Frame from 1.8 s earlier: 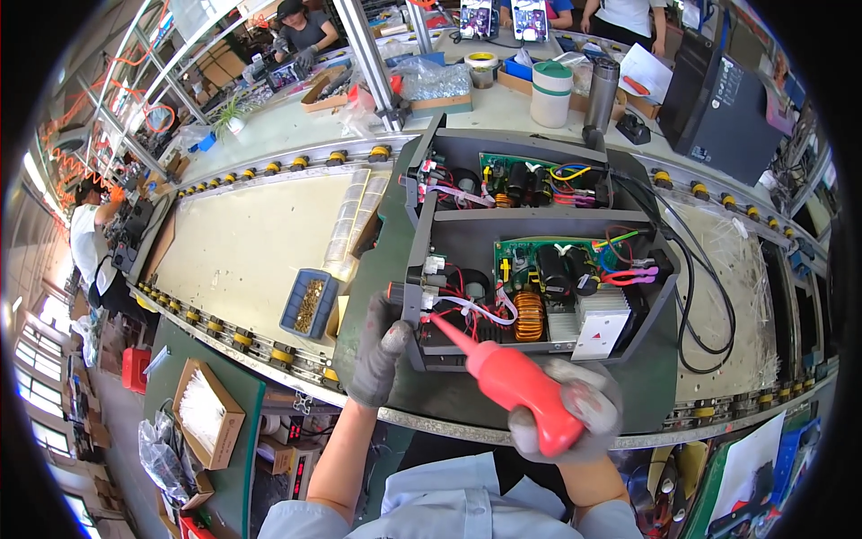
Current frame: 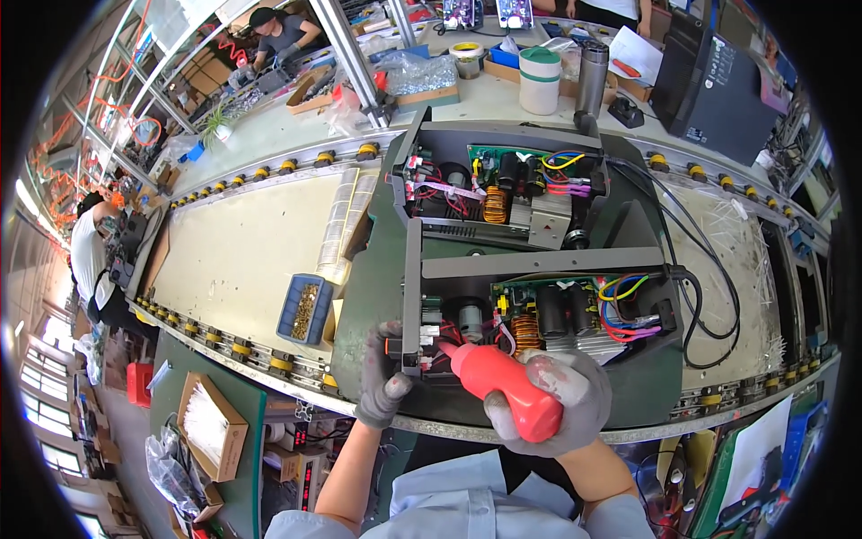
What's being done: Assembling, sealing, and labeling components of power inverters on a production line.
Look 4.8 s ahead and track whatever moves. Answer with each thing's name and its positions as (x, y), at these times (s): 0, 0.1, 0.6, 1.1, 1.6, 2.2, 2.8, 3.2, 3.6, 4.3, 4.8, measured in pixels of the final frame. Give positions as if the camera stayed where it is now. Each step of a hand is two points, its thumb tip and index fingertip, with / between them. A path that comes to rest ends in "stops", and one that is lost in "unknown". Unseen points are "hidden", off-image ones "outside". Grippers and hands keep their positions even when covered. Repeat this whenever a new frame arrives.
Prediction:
red glue squeeze bottle: (501, 383) (505, 386) (599, 437) (541, 408) (536, 391) (776, 391) (763, 451) (763, 442) stops
open inverter with top crossbar: (536, 310) (535, 312) (533, 315) (533, 318) (533, 317) (525, 303) (506, 299) stops
pair of black power cords: (707, 269) (707, 269) (707, 269) (707, 269) (707, 269) (707, 269) (707, 269) (707, 269) (679, 230) (649, 12) (459, 116)
left hand: (405, 384)/(395, 324) (406, 384)/(397, 325) (414, 380)/(408, 322) (414, 383)/(405, 326) (411, 383)/(406, 326) (390, 331)/(394, 295) (370, 280)/(382, 261) (347, 280)/(366, 263) (314, 159)/(322, 168) outside (269, 166)/(265, 164)
right hand: (478, 401)/(530, 368) (482, 402)/(533, 367) (610, 468)/(697, 425) (522, 439)/(598, 397) (512, 417)/(587, 377) (782, 435)/(780, 399) (754, 438)/(767, 442) (735, 344)/(758, 330) (683, 240)/(684, 225) (774, 107)/(778, 100) (627, 132)/(638, 138)

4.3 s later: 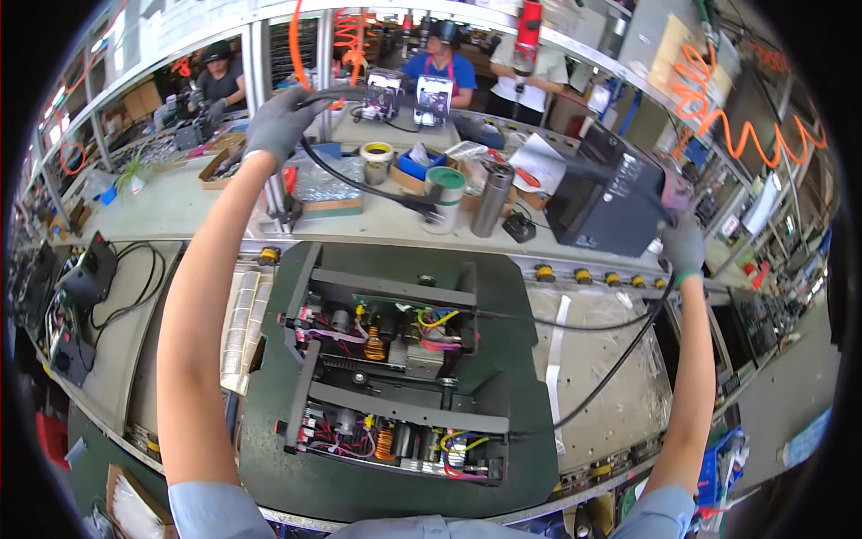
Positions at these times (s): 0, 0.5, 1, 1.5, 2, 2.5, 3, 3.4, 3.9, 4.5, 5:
open inverter with top crossbar: (397, 431) (397, 431) (397, 431) (397, 431) (397, 431) (503, 425) (666, 372) hidden hidden hidden hidden
open inverter with top crossbar: (381, 323) (381, 323) (381, 323) (381, 323) (381, 323) (494, 334) (647, 313) hidden hidden hidden hidden
green pallet board: (400, 384) (400, 384) (400, 384) (400, 384) (400, 384) (473, 381) (635, 351) hidden hidden hidden hidden
pair of black power cords: (552, 155) (345, 240) (217, 362) (386, 375) (381, 350) (381, 350) (381, 350) hidden hidden hidden hidden
grey pallet board: (114, 330) (114, 330) (114, 330) (114, 330) (114, 330) (114, 330) (114, 330) (109, 331) (114, 329) (171, 364) (264, 390)
open inverter with silver strip: (67, 344) (67, 344) (67, 344) (67, 344) (67, 344) (67, 344) (67, 344) (67, 344) (62, 356) (93, 380) (158, 401)
open inverter with silver strip: (89, 272) (89, 272) (89, 272) (89, 272) (89, 272) (89, 272) (89, 272) (89, 272) (82, 285) (111, 295) (171, 298)
left hand: (318, 103)/(311, 99) (166, 266)/(162, 260) (196, 405)/(220, 404) (352, 346)/(361, 365) (245, 430)/(242, 426) (338, 440)/(322, 451) (402, 394)/(412, 372) (149, 373)/(132, 357) (129, 389)/(125, 387) (168, 416)/(165, 402) (304, 456)/(275, 437)
right hand: (661, 223)/(668, 213) (505, 249)/(516, 252) (531, 248)/(528, 238) (471, 441)/(430, 417) (553, 397)/(541, 390) (389, 520)/(381, 506) (596, 436)/(599, 429) (594, 396)/(597, 390) (587, 395)/(592, 387) (403, 420)/(395, 409) (350, 461)/(356, 455)

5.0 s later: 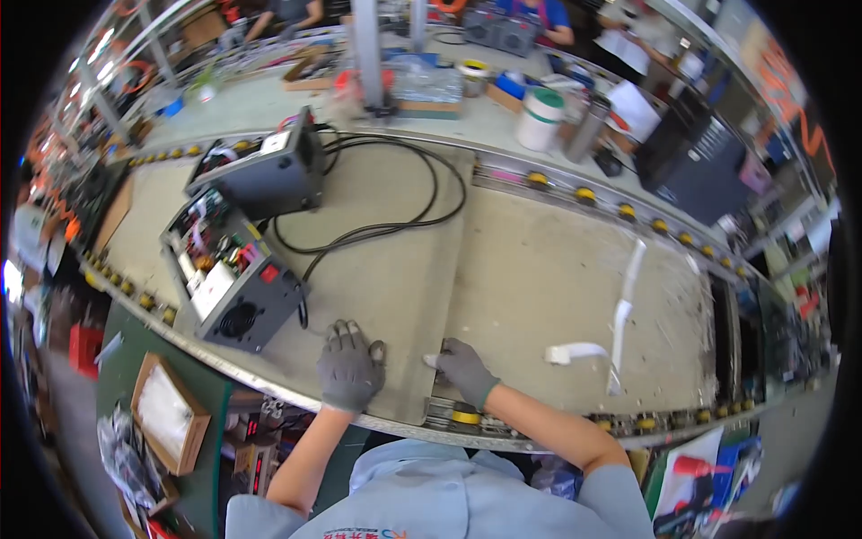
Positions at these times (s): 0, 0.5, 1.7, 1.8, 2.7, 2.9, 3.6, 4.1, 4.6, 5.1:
grey pallet board: (343, 276) (446, 296) (514, 309) stops
open inverter with silver strip: (229, 269) (370, 299) (506, 378) stops
open inverter with silver strip: (263, 168) (381, 181) (503, 196) (490, 199) (502, 230) (501, 231) (513, 244) (518, 255) stops
black power cords with plugs: (384, 202) (384, 202) (384, 202) (588, 252) (619, 255) (629, 251) stops
left hand: (377, 346)/(349, 323) (437, 506)/(462, 452) (505, 208)/(508, 163) (512, 224)/(507, 181) (501, 279)/(513, 235) (515, 281)/(521, 234) (437, 227)/(425, 214) (496, 210)/(501, 171) (497, 239)/(509, 238) (497, 247)/(507, 245)
right hand: (424, 357)/(429, 354) (583, 378)/(584, 372) (552, 290)/(545, 271) (514, 301)/(497, 275) (653, 292)/(656, 289) (625, 288)/(627, 286) (616, 264)/(614, 254) (605, 271)/(593, 255) (541, 275)/(526, 266) (543, 277)/(533, 266)

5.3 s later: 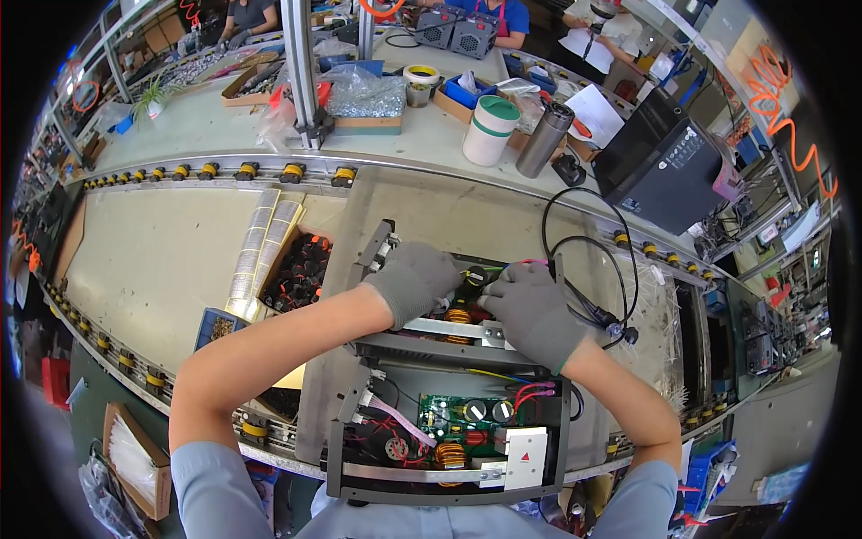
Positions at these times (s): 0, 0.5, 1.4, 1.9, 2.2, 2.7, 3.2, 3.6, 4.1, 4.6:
blue hot glue gun: hidden hidden hidden hidden (670, 518) (670, 518) (669, 516) (669, 513) (609, 426) (622, 335)
left hand: (433, 288)/(442, 284) (436, 289)/(444, 287) (445, 366)/(465, 357) (437, 422)/(445, 412) (424, 408)/(444, 391) (403, 416)/(419, 407) (406, 413)/(420, 401) (497, 453)/(533, 432) (507, 437)/(536, 428) (400, 321)/(407, 284)
right hand: (496, 321)/(484, 304) (496, 324)/(478, 312) (524, 440)/(505, 432) (478, 449)/(471, 436) (464, 426)/(466, 420) (655, 537)/(668, 537) (657, 519)/(659, 515) outside/(664, 513) (556, 506)/(576, 456) (626, 388)/(636, 340)

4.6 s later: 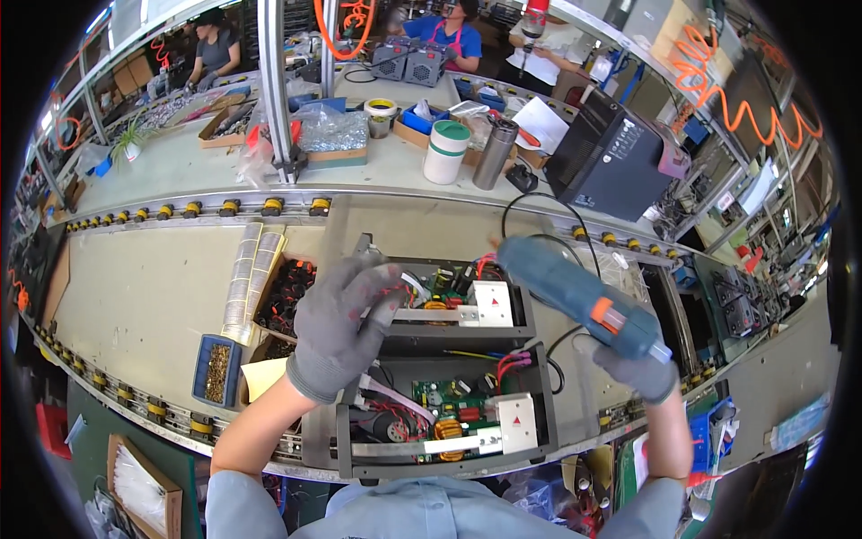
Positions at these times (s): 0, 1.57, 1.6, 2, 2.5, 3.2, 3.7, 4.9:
blue hot glue gun: (582, 299) (530, 268) (538, 269) (572, 428) (612, 406) (562, 418) (546, 422) (574, 406)
left hand: (389, 303)/(393, 269) (388, 332)/(384, 311) (387, 331)/(383, 311) (389, 322)/(386, 304) (389, 324)/(387, 306) (404, 416)/(421, 393) (404, 431)/(402, 415) (409, 425)/(403, 409)
right hand: (592, 339)/(591, 296) (536, 312)/(545, 288) (541, 316)/(545, 287) (569, 469)/(571, 425) (598, 460)/(612, 419) (563, 457)/(568, 429) (554, 451)/(555, 416) (565, 458)/(576, 420)

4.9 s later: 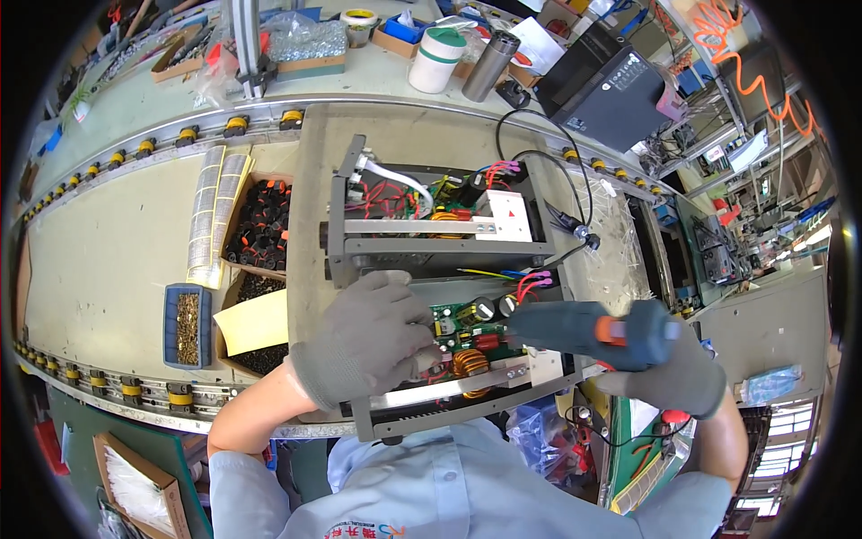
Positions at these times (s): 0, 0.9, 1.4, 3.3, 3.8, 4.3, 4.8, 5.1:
blue hot glue gun: (595, 333) (656, 400) hidden hidden (674, 406) stops
red pneumatic screwdriver: hidden hidden hidden (681, 21) (734, 239) (750, 235) (717, 180) (712, 175)
left hand: (430, 363)/(421, 344) (341, 269)/(336, 252) (331, 200)/(321, 179) (177, 330)/(178, 329) (252, 181)/(265, 157) (538, 180)/(535, 190) (507, 167)/(506, 200) (521, 170)/(508, 204)
right hand: (606, 390)/(611, 349) (652, 400)/(654, 398) (710, 382)/(715, 375) (657, 16)/(643, 16) (726, 259)/(696, 193) (734, 242)/(723, 201) (713, 199)/(699, 153) (703, 189)/(683, 141)

